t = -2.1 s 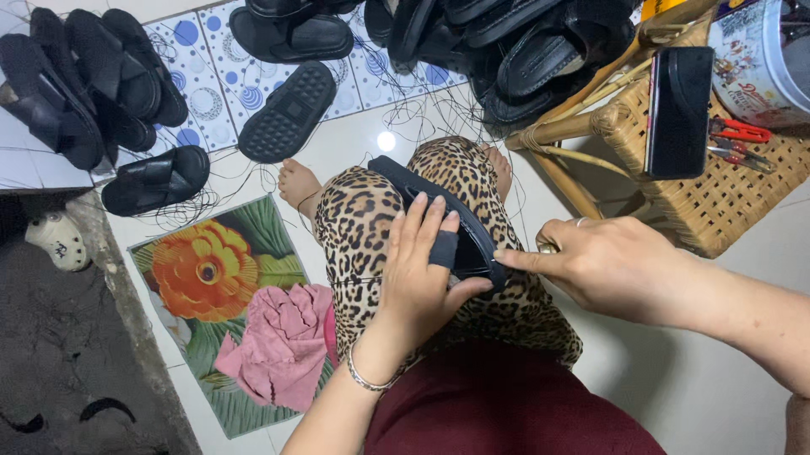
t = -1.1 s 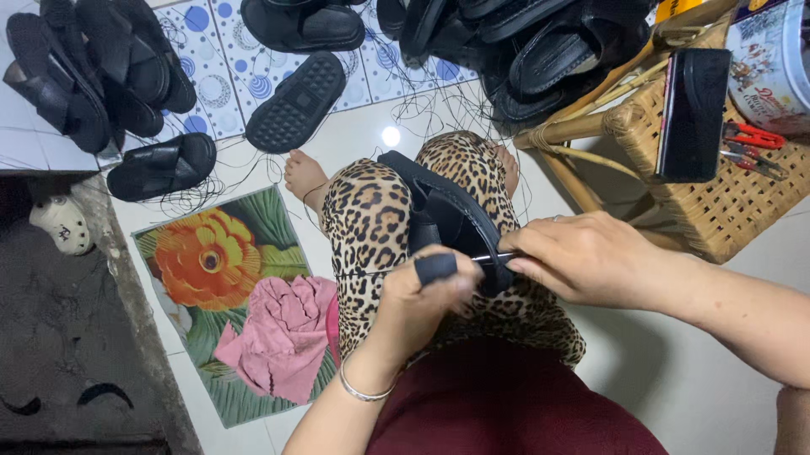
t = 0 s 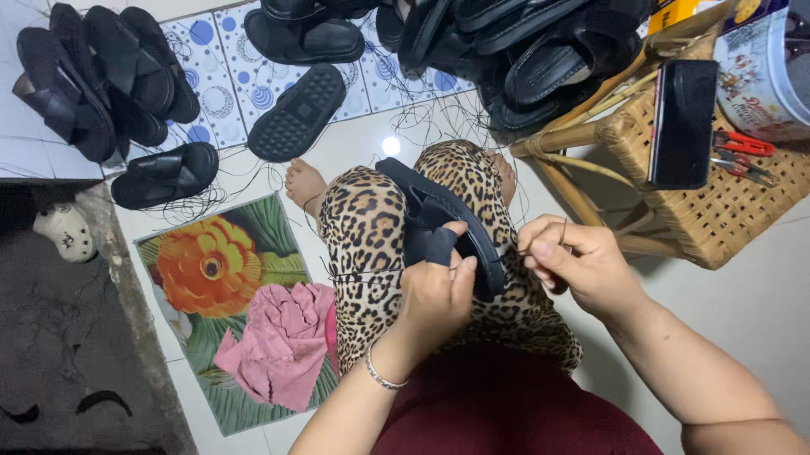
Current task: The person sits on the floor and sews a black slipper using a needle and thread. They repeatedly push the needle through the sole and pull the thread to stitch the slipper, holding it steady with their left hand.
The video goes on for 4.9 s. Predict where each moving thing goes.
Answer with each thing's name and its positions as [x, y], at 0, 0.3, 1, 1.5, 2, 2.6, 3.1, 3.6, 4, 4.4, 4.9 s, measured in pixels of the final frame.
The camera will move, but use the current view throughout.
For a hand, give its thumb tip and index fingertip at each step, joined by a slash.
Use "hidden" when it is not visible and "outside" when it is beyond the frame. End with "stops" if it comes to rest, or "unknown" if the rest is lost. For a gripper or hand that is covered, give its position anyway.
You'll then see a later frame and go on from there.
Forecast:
sewing awl needle: [554, 253] [550, 267] [544, 297] [542, 278] [524, 283] [545, 252] [517, 280] [535, 273] [494, 278] [491, 281] [487, 282]
black sewing thread: [509, 255] [507, 263] [474, 294] [489, 280] [421, 284] [446, 293] [403, 284] [359, 286] stops
left hand: [469, 259]/[467, 225] [473, 276]/[469, 241] [442, 310]/[440, 279] [446, 305]/[473, 296] [292, 232]/[330, 242] [404, 301]/[403, 286] [345, 263]/[315, 246] [489, 299]/[455, 239] [488, 298]/[457, 234] [466, 288]/[452, 288] [465, 288]/[455, 282]
right hand: [533, 245]/[534, 269] [522, 264]/[514, 276] [529, 272]/[520, 284] [524, 279]/[515, 242] [500, 280]/[494, 303] [517, 271]/[511, 233] [533, 296]/[495, 277] [552, 294]/[500, 275] [511, 282]/[504, 281] [501, 284]/[509, 282] [498, 287]/[509, 284]

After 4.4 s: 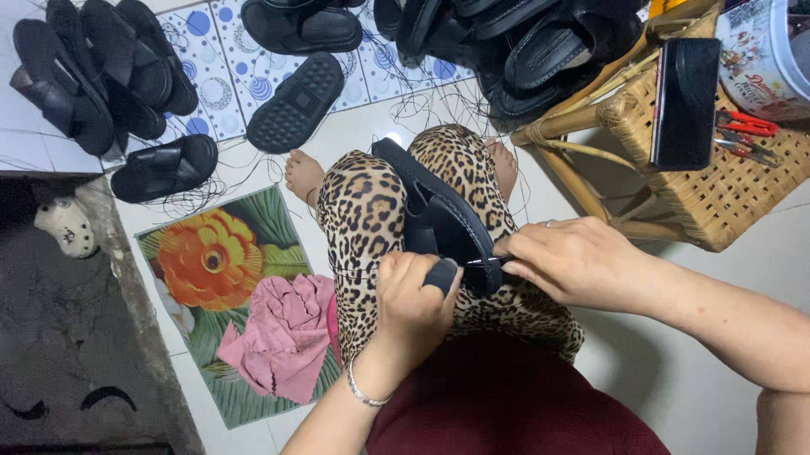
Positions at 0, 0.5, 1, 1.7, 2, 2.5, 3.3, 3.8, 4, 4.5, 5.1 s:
sewing awl needle: [491, 260] [488, 261] [487, 261] [487, 264] [531, 260] [551, 248] [538, 279] [595, 226] [780, 162] [538, 265] [523, 250]
black sewing thread: [361, 269] [363, 270] [359, 273] [465, 266] [484, 268] [506, 259] [476, 270] [445, 262] [537, 239] [503, 271] [487, 250]
left hand: [466, 268]/[452, 269] [465, 268]/[455, 263] [467, 276]/[456, 280] [463, 275]/[455, 245] [470, 269]/[460, 228] [463, 259]/[454, 232] [441, 254]/[437, 234] [366, 263]/[372, 271] [285, 259]/[276, 244] [488, 315]/[495, 288] [466, 250]/[437, 278]
right hand: [502, 262]/[510, 261] [499, 266]/[510, 263] [499, 264]/[504, 261] [507, 269]/[496, 262] [552, 276]/[504, 263] [531, 254]/[525, 253] [519, 287]/[527, 309] [576, 206]/[566, 214] [755, 137]/[754, 139] [510, 273]/[511, 268] [494, 244]/[521, 261]

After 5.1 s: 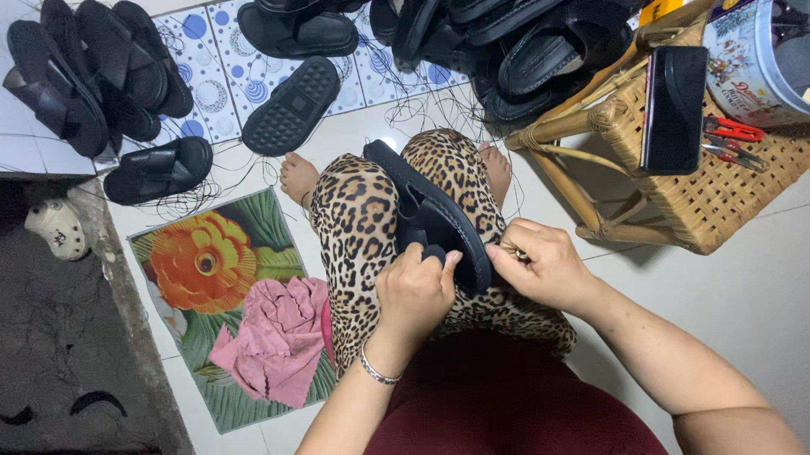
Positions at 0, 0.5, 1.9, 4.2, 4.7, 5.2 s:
sewing awl needle: [516, 253] [544, 264] [502, 256] [485, 259] [475, 262] [478, 259]
black sewing thread: [481, 253] [456, 275] [350, 265] [373, 267] [351, 276] [358, 274]
left hand: [460, 253]/[431, 281] [429, 288]/[430, 273] [480, 283]/[444, 216] [282, 254]/[297, 261] [450, 280]/[453, 275] [454, 272]/[450, 247]
right hand: [488, 246]/[515, 264] [508, 270]/[510, 252] [532, 267]/[488, 255] [486, 261]/[476, 240] [488, 265]/[497, 262] [487, 266]/[487, 258]

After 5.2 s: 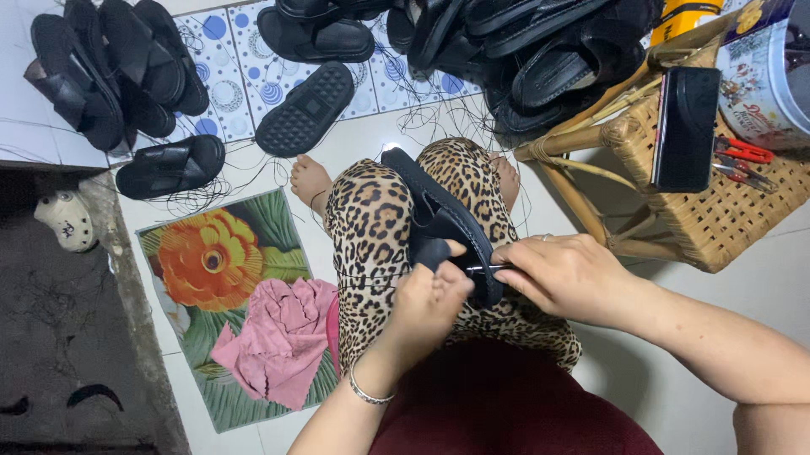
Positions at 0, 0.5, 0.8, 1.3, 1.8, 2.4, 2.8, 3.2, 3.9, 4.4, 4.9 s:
sewing awl needle: [490, 267] [567, 257] [544, 257] [553, 276] [641, 201] [543, 258] [532, 257] [537, 256] [515, 256] [522, 258] [489, 261]
black sewing thread: [370, 277] [510, 259] [510, 257] [479, 271] [447, 261] [504, 294] [485, 261] [481, 260] [394, 272] [359, 269] [359, 269]
left hand: [465, 279]/[461, 253] [460, 256]/[456, 224] [474, 262]/[467, 224] [435, 249]/[428, 225] [343, 257]/[346, 259] [505, 350]/[510, 346] [470, 268]/[444, 280] [459, 261]/[436, 272] [308, 258]/[293, 268] [487, 286]/[448, 224] [487, 284]/[450, 217]
right hand: [499, 273]/[499, 266] [593, 275]/[548, 252] [523, 254]/[523, 272] [524, 290]/[520, 302] [622, 177]/[621, 195] [515, 267]/[499, 245] [490, 259]/[522, 273] [495, 258]/[525, 271] [536, 270]/[499, 254] [559, 269]/[498, 261] [516, 263]/[500, 264]

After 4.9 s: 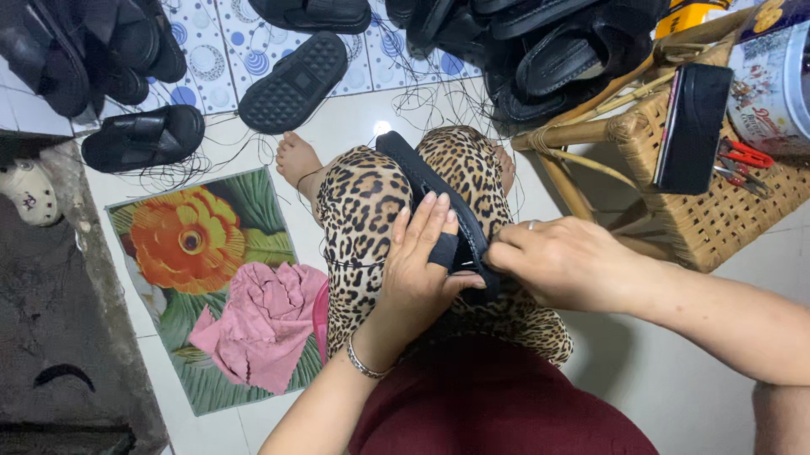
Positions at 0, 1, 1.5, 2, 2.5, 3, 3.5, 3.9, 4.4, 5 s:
sewing awl needle: [491, 259] [503, 261] [569, 247] [535, 229] [533, 282] [497, 288] [699, 161] [534, 265] [520, 249] [529, 282]
black sewing thread: [354, 264] [371, 267] [530, 259] [505, 254] [486, 281] [457, 289] [538, 236] [401, 268] [430, 271] [474, 282]
left hand: [488, 283]/[454, 213] [482, 283]/[475, 276] [441, 245]/[447, 233] [465, 240]/[467, 206] [445, 253]/[439, 220] [443, 270]/[451, 244] [427, 305]/[391, 325] [351, 257]/[386, 258] [340, 247]/[370, 259] [473, 296]/[470, 277]
right hand: [519, 262]/[502, 263] [517, 269]/[510, 266] [583, 268]/[549, 224] [526, 231]/[520, 251] [500, 288]/[499, 301] [472, 283]/[463, 275] [703, 133]/[713, 132] [505, 263]/[488, 243] [504, 225]/[503, 256] [486, 288]/[473, 269]

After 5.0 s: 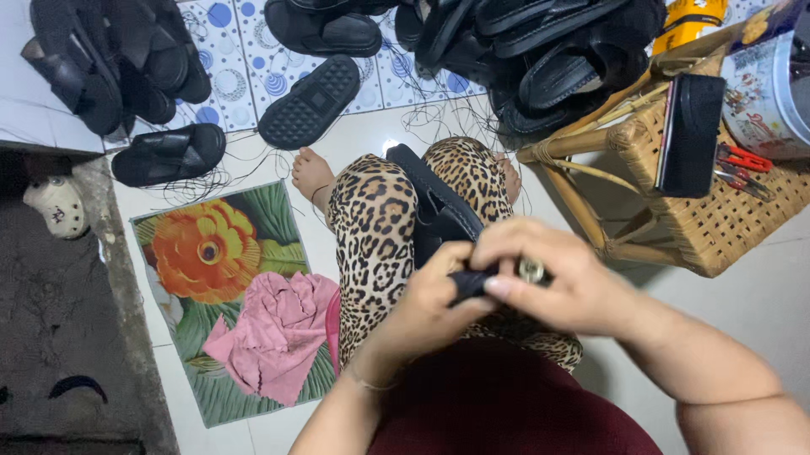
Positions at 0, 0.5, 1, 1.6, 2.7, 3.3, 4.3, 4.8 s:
sewing awl needle: [530, 269] [514, 257] [521, 255] [516, 254] [488, 257] [486, 256] [514, 241] [606, 270]
black sewing thread: [478, 272] [402, 266] [364, 265] [364, 265] [364, 265] [372, 265] [484, 250] [528, 258]
left hand: [479, 289]/[475, 272] [299, 261]/[282, 272] [495, 284]/[457, 215] [494, 283]/[456, 214] [487, 282]/[458, 239] [464, 269]/[456, 254] [502, 276]/[451, 217] [502, 286]/[452, 219]
right hand: [490, 277]/[477, 259] [535, 272]/[494, 251] [565, 262]/[499, 253] [551, 261]/[495, 256] [498, 266]/[504, 255] [500, 266]/[497, 256] [522, 240]/[493, 236] [617, 251]/[589, 279]

